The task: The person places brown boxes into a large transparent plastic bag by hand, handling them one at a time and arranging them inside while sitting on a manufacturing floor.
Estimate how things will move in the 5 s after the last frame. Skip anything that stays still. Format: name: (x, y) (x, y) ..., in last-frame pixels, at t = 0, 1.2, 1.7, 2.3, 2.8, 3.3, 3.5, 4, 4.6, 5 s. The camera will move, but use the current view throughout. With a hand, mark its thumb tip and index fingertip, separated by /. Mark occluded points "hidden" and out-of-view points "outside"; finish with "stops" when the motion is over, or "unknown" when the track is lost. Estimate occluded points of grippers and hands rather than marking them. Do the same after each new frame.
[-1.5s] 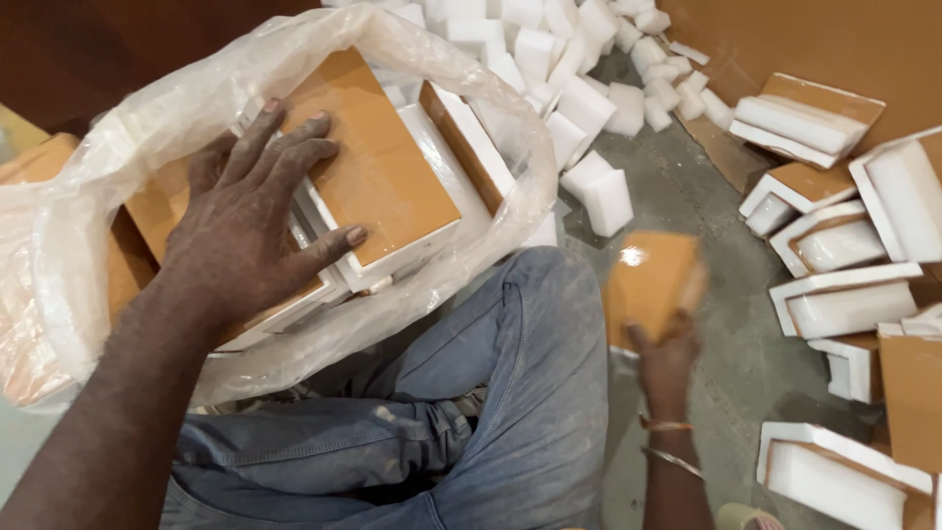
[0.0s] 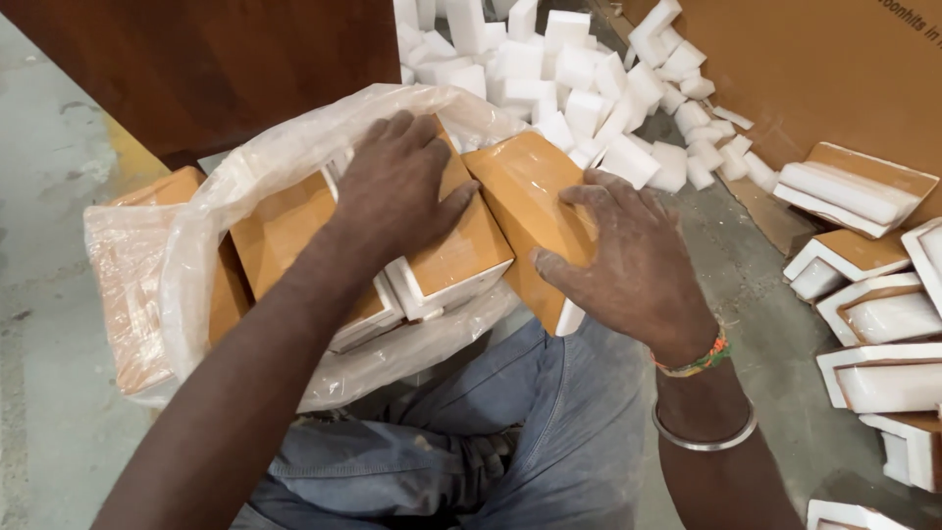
large transparent plastic bag: (302, 250) (314, 257) (318, 261) (335, 232) (360, 246) (396, 233) (387, 232) (414, 208) (363, 186) (361, 202)
brown box with white foam lining: (542, 221) (550, 225) (528, 216) (522, 212) (517, 185) (527, 194) (489, 188) stops
brown box with white foam lining: (442, 228) (409, 208) stops
brown box with white foam lining: (302, 250) (302, 250) (302, 250) (302, 250) (302, 250) (302, 250) (302, 250) (302, 250) (268, 216) (255, 232)
left hand: (475, 196)/(437, 175) (522, 291)/(532, 181) (543, 341)/(534, 207) (533, 321)/(559, 218) (529, 274)/(538, 175) (523, 274)/(535, 180) (476, 265)/(467, 201) (156, 227)/(105, 215) (41, 215)/outside (68, 231)/(58, 263)
right hand: (544, 259)/(576, 193) (565, 208)/(556, 195) (574, 174)/(570, 173) (556, 109)/(557, 105) (610, 216)/(606, 214) (637, 239)/(648, 228) (624, 245)/(640, 223) (293, 287)/(287, 214) (278, 269)/(268, 191) (309, 264)/(300, 178)

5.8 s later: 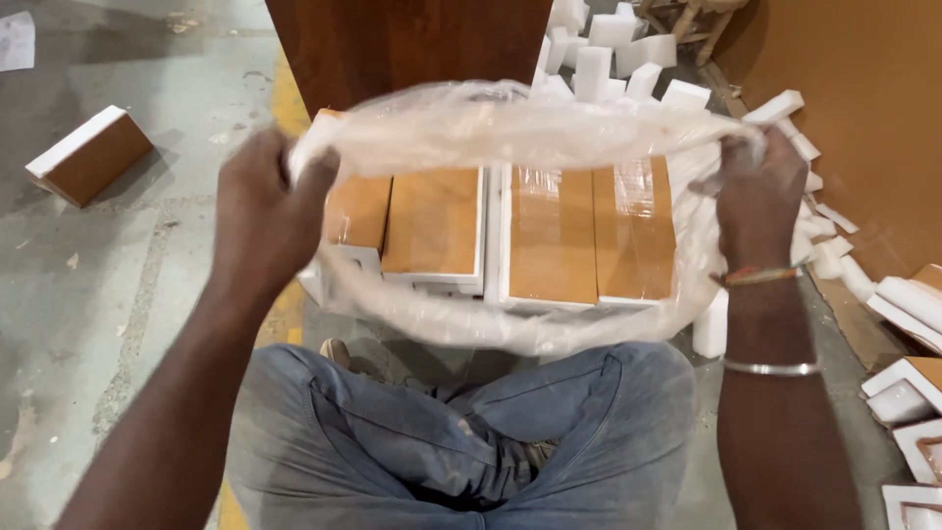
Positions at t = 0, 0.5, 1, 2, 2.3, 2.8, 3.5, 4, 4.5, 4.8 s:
large transparent plastic bag: (518, 213) (585, 150) (544, 254) (563, 311) (561, 329) (569, 303) (579, 245) (539, 221) (544, 228) (530, 273)
brown box with white foam lining: (634, 228) (729, 183) (687, 305) (678, 302) (682, 290) stops
brown box with white foam lining: (549, 233) (626, 168) (586, 304) (584, 331) (618, 350) (618, 350) (591, 271) (579, 258) (584, 264) (584, 295)
brown box with white foam lining: (434, 221) (504, 128) (476, 260) (456, 310) (503, 314) stops
left hand: (330, 157)/(297, 182) (390, 31)/(352, 66) (349, 260)/(335, 261) (384, 488)/(349, 459) (454, 444)/(415, 372) (435, 340)/(419, 331) (451, 271)/(400, 284) (408, 323)/(401, 329) (390, 352)/(390, 358) (398, 423)/(401, 429)
right hand: (722, 138)/(720, 136) (903, 96)/(912, 85) (792, 243)/(806, 230) (806, 425)/(817, 398) (809, 514)/(797, 450) (759, 482)/(809, 478) (486, 298)/(507, 227) (473, 272)/(495, 208) (459, 269)/(479, 200) (466, 312)/(491, 252)

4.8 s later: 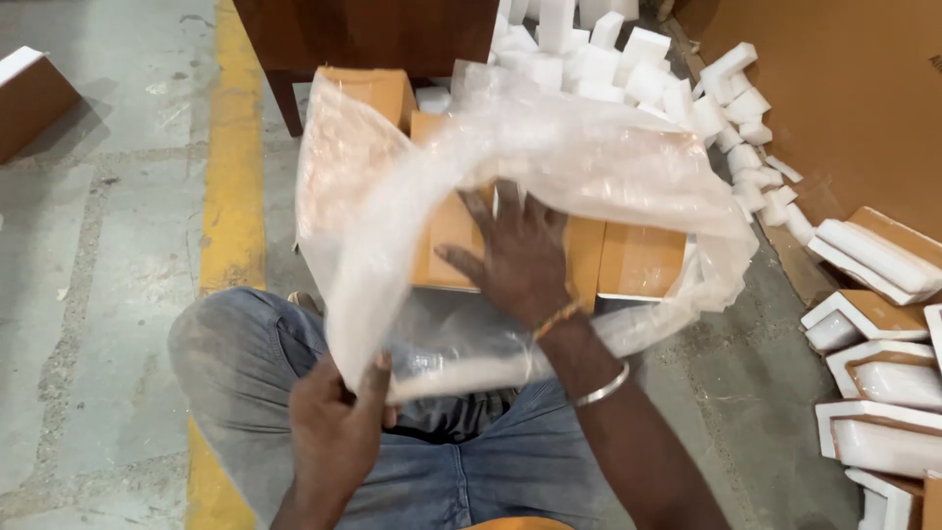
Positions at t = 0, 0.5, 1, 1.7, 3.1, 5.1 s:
large transparent plastic bag: (508, 221) (517, 261) (513, 245) (526, 277) (466, 256) hidden
brown box with white foam lining: (559, 243) (564, 251) (563, 246) (576, 308) hidden hidden
brown box with white foam lining: (449, 213) (449, 213) (449, 213) (396, 243) hidden hidden
left hand: (382, 360)/(385, 368) (361, 478)/(342, 432) (252, 165)/(263, 184) (328, 140)/(321, 153) (331, 384)/(295, 330) unknown
right hand: (446, 256)/(471, 196) (463, 333)/(487, 285) (825, 167)/(820, 149) (742, 119)/(741, 111) (578, 393)/(617, 357) (709, 404)/(733, 407)

